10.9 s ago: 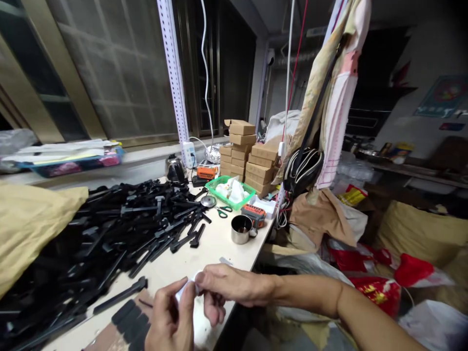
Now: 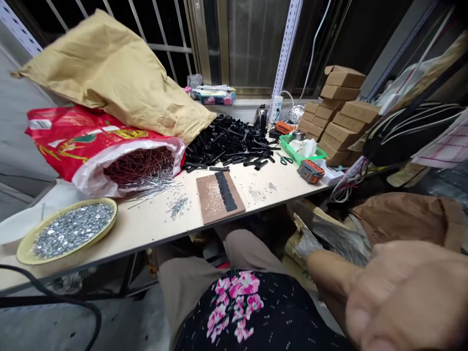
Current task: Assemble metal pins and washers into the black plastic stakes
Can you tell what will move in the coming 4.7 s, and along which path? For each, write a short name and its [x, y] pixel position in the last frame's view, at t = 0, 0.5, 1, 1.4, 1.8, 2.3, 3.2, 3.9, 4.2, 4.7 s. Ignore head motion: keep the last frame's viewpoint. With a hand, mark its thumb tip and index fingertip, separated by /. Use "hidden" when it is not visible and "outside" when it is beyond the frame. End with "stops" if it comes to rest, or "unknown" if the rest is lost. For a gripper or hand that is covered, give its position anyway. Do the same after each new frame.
black plastic stake with metal pin: [218, 169] [218, 169] [218, 169] [205, 168] [209, 166] [203, 182] [192, 177] [204, 178] [210, 179] [215, 181]

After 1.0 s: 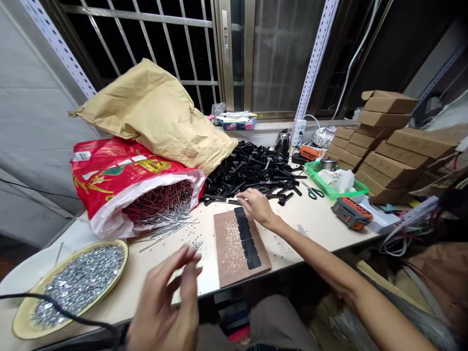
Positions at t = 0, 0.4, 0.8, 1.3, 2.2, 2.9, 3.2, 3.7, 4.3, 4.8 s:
black plastic stake with metal pin: [237, 203] [224, 201] [229, 200] [223, 225] [213, 222] [226, 222] [232, 223] [237, 226] [249, 219] [249, 218]
left hand: [196, 257]/[189, 244] [182, 233]/[183, 232] [196, 236]/[197, 238] [196, 237]/[199, 240] [202, 223]/[200, 224] [216, 220]/[215, 219] [224, 220]/[222, 221] [231, 222]/[228, 223] [239, 217]/[239, 217] [241, 217]/[240, 214]
right hand: [239, 202]/[237, 200] [228, 203]/[226, 203] [232, 202]/[229, 202] [224, 226]/[219, 225] [216, 224]/[208, 221] [226, 221]/[223, 221] [231, 222]/[234, 225] [236, 224]/[238, 226] [250, 217]/[249, 219] [248, 215]/[250, 217]

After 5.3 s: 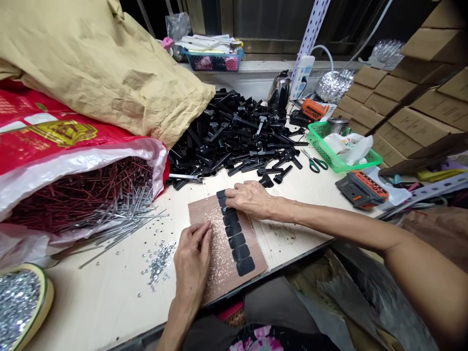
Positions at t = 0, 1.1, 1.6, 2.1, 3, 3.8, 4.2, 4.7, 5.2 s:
black plastic stake with metal pin: [231, 205] [229, 189] [233, 202] [237, 206] [240, 213] [250, 232] [241, 210] [241, 228] [238, 231]
left hand: [210, 232]/[209, 222] [207, 240]/[210, 226] [205, 240]/[207, 227] [222, 211]/[225, 206] [234, 223]/[236, 215] [235, 255]/[229, 231] [233, 255]/[224, 231] [235, 257]/[226, 231] [228, 246]/[226, 232]
right hand: [232, 203]/[235, 206] [209, 216]/[224, 219] [226, 204]/[232, 204] [236, 207]/[236, 206] [244, 215]/[243, 216] [244, 219]/[244, 225] [242, 217]/[242, 223] [241, 232]/[242, 233] [234, 233]/[236, 229]

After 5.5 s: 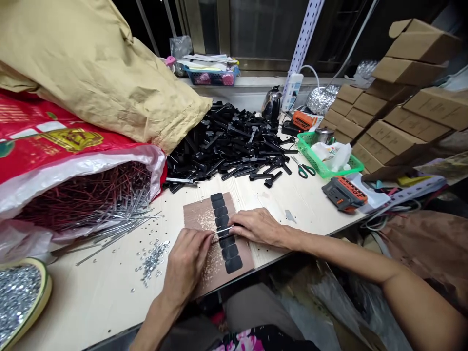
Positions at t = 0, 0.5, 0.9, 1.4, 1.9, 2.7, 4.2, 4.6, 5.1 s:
black plastic stake with metal pin: [231, 227] [236, 203] [236, 235] [274, 215] [283, 201] stops
bunch of black plastic stakes: hidden hidden hidden hidden hidden [245, 164] [233, 165] [223, 184] [174, 235]
left hand: [214, 239]/[216, 235] [234, 268]/[218, 241] [237, 268]/[215, 240] [236, 267]/[218, 241] [216, 232]/[212, 211] [237, 171]/[237, 169] [247, 170]/[241, 166] [243, 187]/[234, 182] [199, 248]/[196, 228]
right hand: [232, 232]/[232, 228] [239, 209]/[240, 212] [240, 223]/[243, 228] [274, 209]/[275, 207] [252, 177]/[253, 178] [270, 177]/[274, 176] [267, 160]/[268, 167] [268, 178]/[268, 181] [207, 233]/[188, 222]

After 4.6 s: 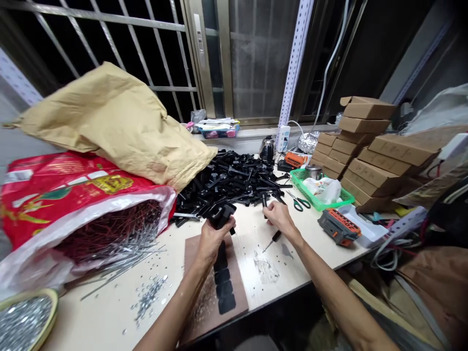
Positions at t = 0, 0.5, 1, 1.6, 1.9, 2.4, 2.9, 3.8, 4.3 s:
bunch of black plastic stakes: [221, 215] [176, 263] [82, 307] [101, 311] [95, 310] [92, 301] [71, 314] [108, 296] [108, 294]
thin metal pin: hidden hidden hidden [153, 255] [155, 246] [123, 245] [122, 239] [113, 238] [81, 267]
left hand: [237, 219]/[230, 214] [195, 274]/[195, 257] [119, 296]/[124, 291] [133, 289]/[130, 278] [126, 286]/[126, 277] [124, 281]/[113, 277] [120, 281]/[115, 276] [135, 283]/[131, 277] [139, 279]/[131, 276]
right hand: [263, 210]/[263, 213] [204, 263]/[189, 250] [111, 289]/[115, 283] [162, 256]/[167, 255] [171, 241]/[169, 244] [138, 234]/[134, 243] [121, 249]/[114, 242] [112, 246]/[116, 220] [90, 268]/[80, 260]

